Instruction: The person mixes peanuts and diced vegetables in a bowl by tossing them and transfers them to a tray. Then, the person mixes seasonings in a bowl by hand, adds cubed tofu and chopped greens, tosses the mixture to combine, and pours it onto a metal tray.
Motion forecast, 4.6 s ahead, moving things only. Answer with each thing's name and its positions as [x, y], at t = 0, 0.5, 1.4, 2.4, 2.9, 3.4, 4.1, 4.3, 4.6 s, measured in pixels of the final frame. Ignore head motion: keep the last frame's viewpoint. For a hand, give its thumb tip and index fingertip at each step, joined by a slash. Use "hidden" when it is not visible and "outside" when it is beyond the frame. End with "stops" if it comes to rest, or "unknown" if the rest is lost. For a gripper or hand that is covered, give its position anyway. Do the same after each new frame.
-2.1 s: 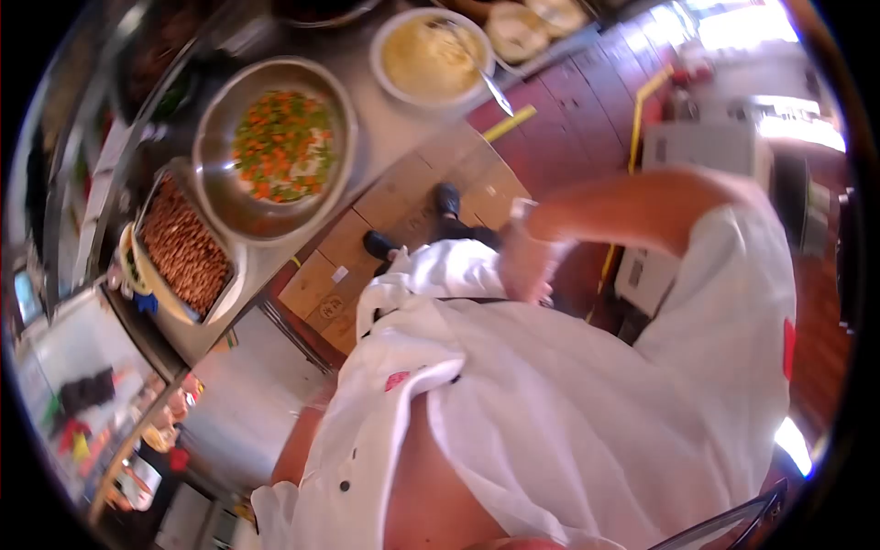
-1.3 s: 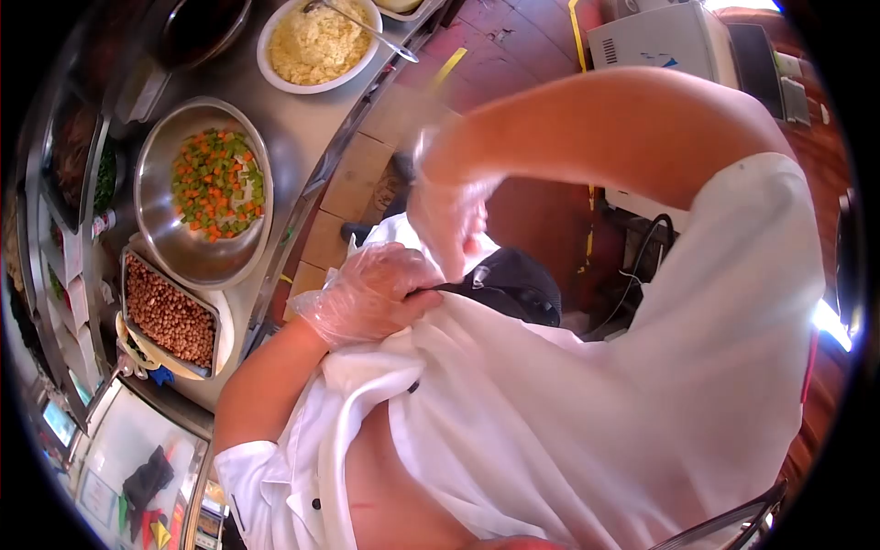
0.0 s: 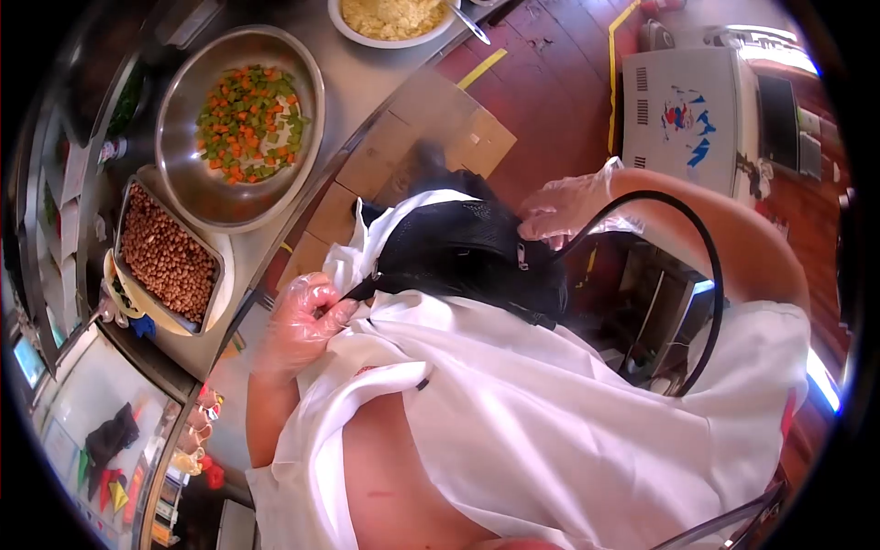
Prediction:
left hand: [355, 310]/[335, 314] [390, 261]/[388, 218] [364, 325]/[375, 231] [342, 364]/[334, 354] [357, 305]/[353, 299] [439, 295]/[437, 277] [353, 401]/[357, 398] [357, 399]/[362, 396] [354, 388]/[359, 384]
right hand: [521, 230]/[529, 226] [529, 237]/[513, 262] [475, 294]/[464, 236] [391, 287]/[392, 247] [508, 299]/[498, 255] [571, 301]/[553, 273] [528, 261]/[522, 257] [510, 270]/[513, 265] [508, 265]/[511, 262]

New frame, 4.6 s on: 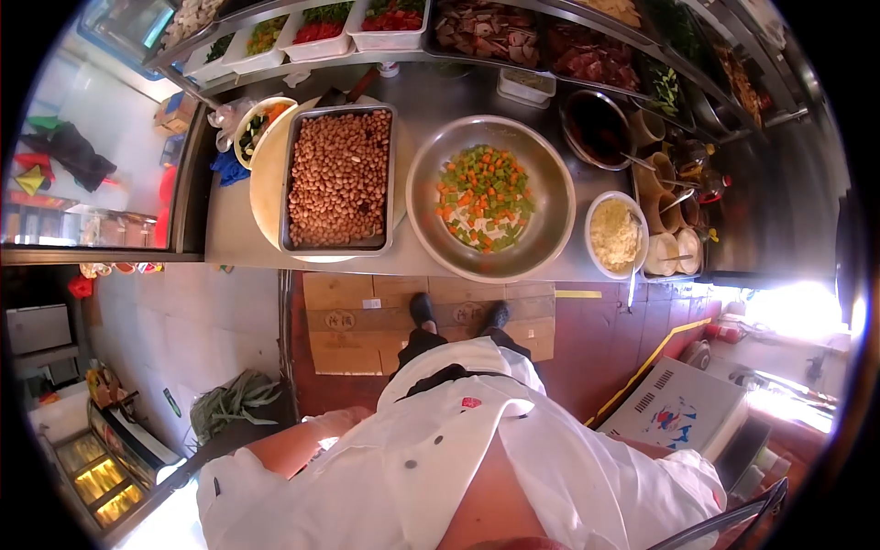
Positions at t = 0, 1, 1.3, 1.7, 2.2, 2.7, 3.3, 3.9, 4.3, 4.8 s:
large steel mixing bowl: [491, 198] [491, 198] [491, 198] [494, 199] [529, 247] [537, 206] [528, 241] [502, 195] stops
left hand: [372, 420]/[373, 420] [419, 389]/[419, 382] [433, 333]/[428, 327] [468, 258]/[468, 258] [508, 303]/[511, 292] [521, 259]/[523, 263] [510, 297]/[510, 292] [470, 369]/[456, 373] [462, 413]/[464, 407] [455, 386]/[450, 374]
right hand: [556, 428]/[553, 428] [559, 418]/[554, 415] [564, 402]/[558, 400] [563, 302]/[558, 304] [600, 324]/[597, 324] [592, 362]/[586, 358] [596, 368]/[592, 361] [587, 380]/[589, 376] [552, 351]/[549, 343] [510, 378]/[503, 371]

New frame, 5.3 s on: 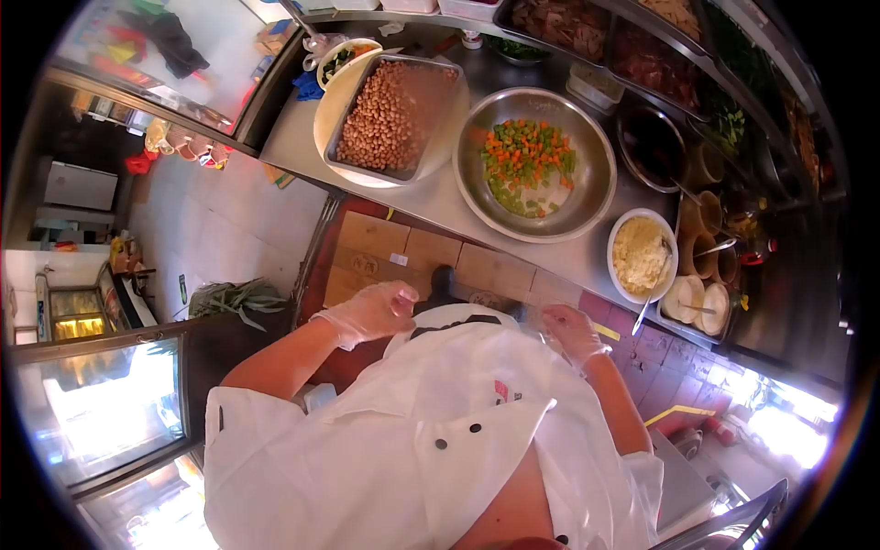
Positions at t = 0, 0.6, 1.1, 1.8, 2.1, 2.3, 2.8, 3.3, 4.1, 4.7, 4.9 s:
large steel mixing bowl: [535, 165] [533, 163] [494, 199] [503, 213] [518, 170] stops
rectangular metal tray: [393, 118] [393, 118] [393, 118] [393, 118] [393, 118] [393, 118] [380, 136] [368, 188] [494, 110] [384, 135] [368, 127]
left hand: [413, 322]/[414, 295] [506, 222]/[504, 225] [451, 236]/[462, 229] [468, 263]/[484, 254] [487, 231]/[488, 237] [406, 195]/[406, 196] [337, 174]/[338, 179] [288, 203]/[298, 197] [494, 94]/[490, 74] [316, 171]/[319, 174] [332, 172]/[337, 178]
right hand: [545, 319]/[543, 316] [551, 401]/[554, 398] [526, 392]/[526, 389] [553, 392]/[552, 386] [541, 378]/[546, 376] [534, 373]/[540, 372] [499, 358]/[504, 360] [552, 381]/[549, 376] [556, 403]/[557, 401] [587, 262]/[586, 261] [584, 205]/[595, 212]

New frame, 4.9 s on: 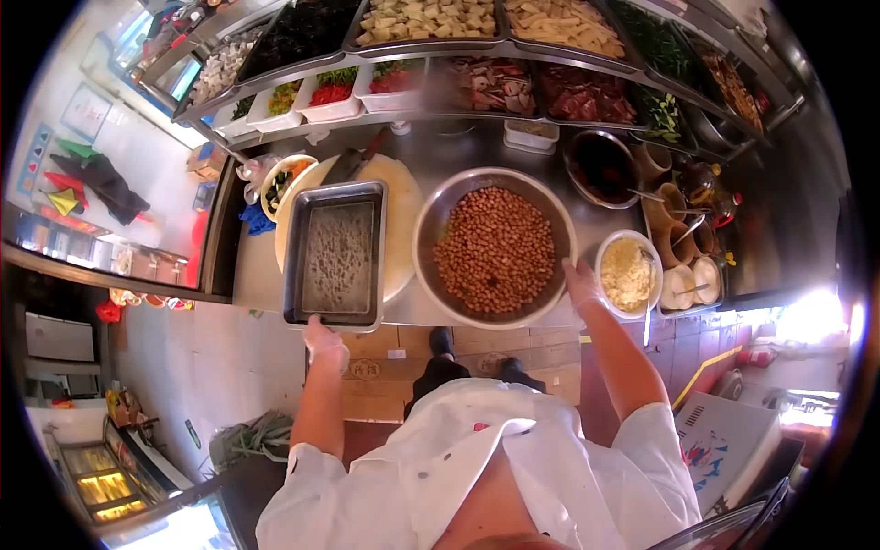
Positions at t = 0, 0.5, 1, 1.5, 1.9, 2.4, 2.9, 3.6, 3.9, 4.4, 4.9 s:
large steel mixing bowl: [495, 247] [494, 248] [510, 262] [518, 302] [518, 272] [514, 297] [516, 279] [520, 301] [522, 305] [525, 259] [513, 283]
rectangular metal tray: [335, 256] [346, 238] stops
left hand: [318, 314]/[325, 318] [420, 262]/[407, 250] [429, 237]/[429, 240] [443, 256]/[446, 264] [439, 246]/[440, 252] [437, 257]/[438, 266] [438, 248]/[437, 252] [444, 257]/[447, 266] [438, 267]/[442, 274] [449, 226]/[455, 234] [456, 216]/[447, 219]
right hand: [565, 261]/[575, 260] [575, 227]/[576, 229] [604, 228]/[599, 222] [599, 257]/[599, 257] [609, 236]/[602, 238] [595, 249]/[593, 250] [600, 252]/[599, 249] [607, 259]/[605, 255] [608, 258]/[607, 252] [617, 238]/[615, 234] [577, 332]/[579, 325]

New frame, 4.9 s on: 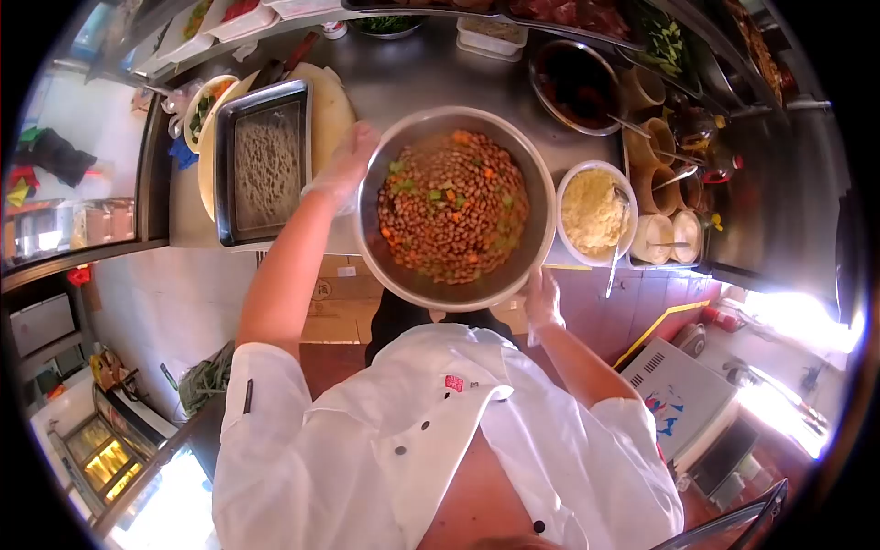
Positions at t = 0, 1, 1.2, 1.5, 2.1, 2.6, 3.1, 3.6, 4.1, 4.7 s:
large steel mixing bowl: [455, 209] [454, 215] [455, 195] [456, 209] [457, 231] [461, 207] [458, 189] [282, 191] [138, 185] [125, 178]
left hand: [373, 133]/[368, 135] [334, 192]/[343, 191] [344, 156]/[357, 166] [348, 159]/[361, 171] [347, 200]/[360, 204] [362, 168]/[377, 177] [380, 219]/[375, 210] [178, 248]/[175, 219] [105, 210]/[94, 164] [105, 224]/[104, 199]
right hand: [529, 274]/[532, 264] [570, 189]/[572, 177] [568, 170]/[556, 168] [562, 178]/[564, 179] [562, 201]/[561, 197] [561, 186]/[557, 183] [551, 179]/[556, 173] [417, 114]/[420, 127] [307, 182]/[321, 177] [304, 201]/[314, 195]

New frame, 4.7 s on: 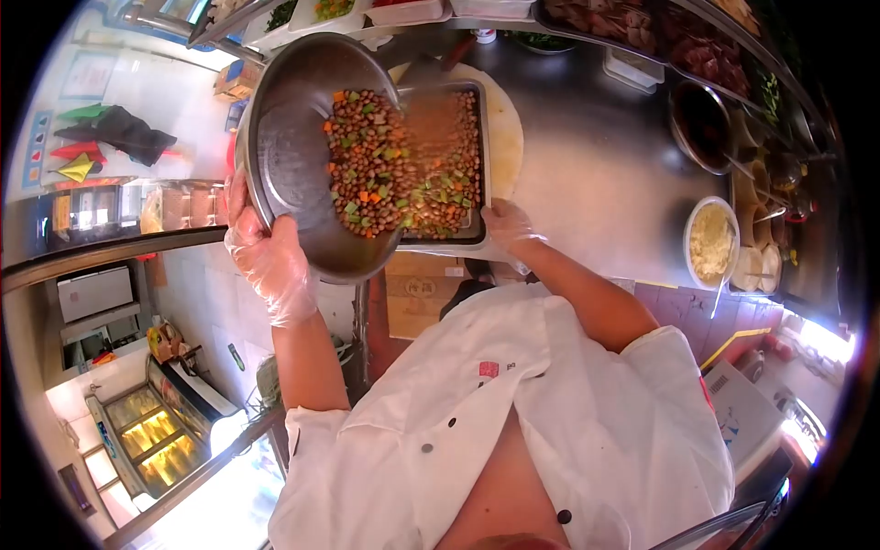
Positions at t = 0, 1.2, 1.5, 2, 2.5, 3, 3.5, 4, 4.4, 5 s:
large steel mixing bowl: [325, 158] [290, 157] [290, 158] [286, 173] [254, 187] [445, 157] [603, 199] stops
rectangular metal tray: [433, 162] [433, 162] [433, 162] [433, 162] [433, 162] [433, 162] [433, 162] [424, 170] [417, 186] [350, 225]
left hand: [284, 213]/[285, 179] [280, 245]/[264, 208] [279, 254]/[273, 260] [264, 277]/[255, 269] [238, 290]/[203, 260] [365, 215]/[343, 172] [542, 221]/[541, 219] [416, 243]/[417, 241] [396, 250]/[399, 253] [323, 300]/[331, 280]
right hand: [484, 209]/[489, 203] [431, 166]/[463, 134] [433, 164]/[460, 135] [361, 127]/[360, 122] [401, 207]/[399, 201] [596, 58]/[561, 52] [613, 244]/[611, 229] [619, 242]/[619, 229] [595, 243]/[595, 236] [550, 212]/[552, 207]

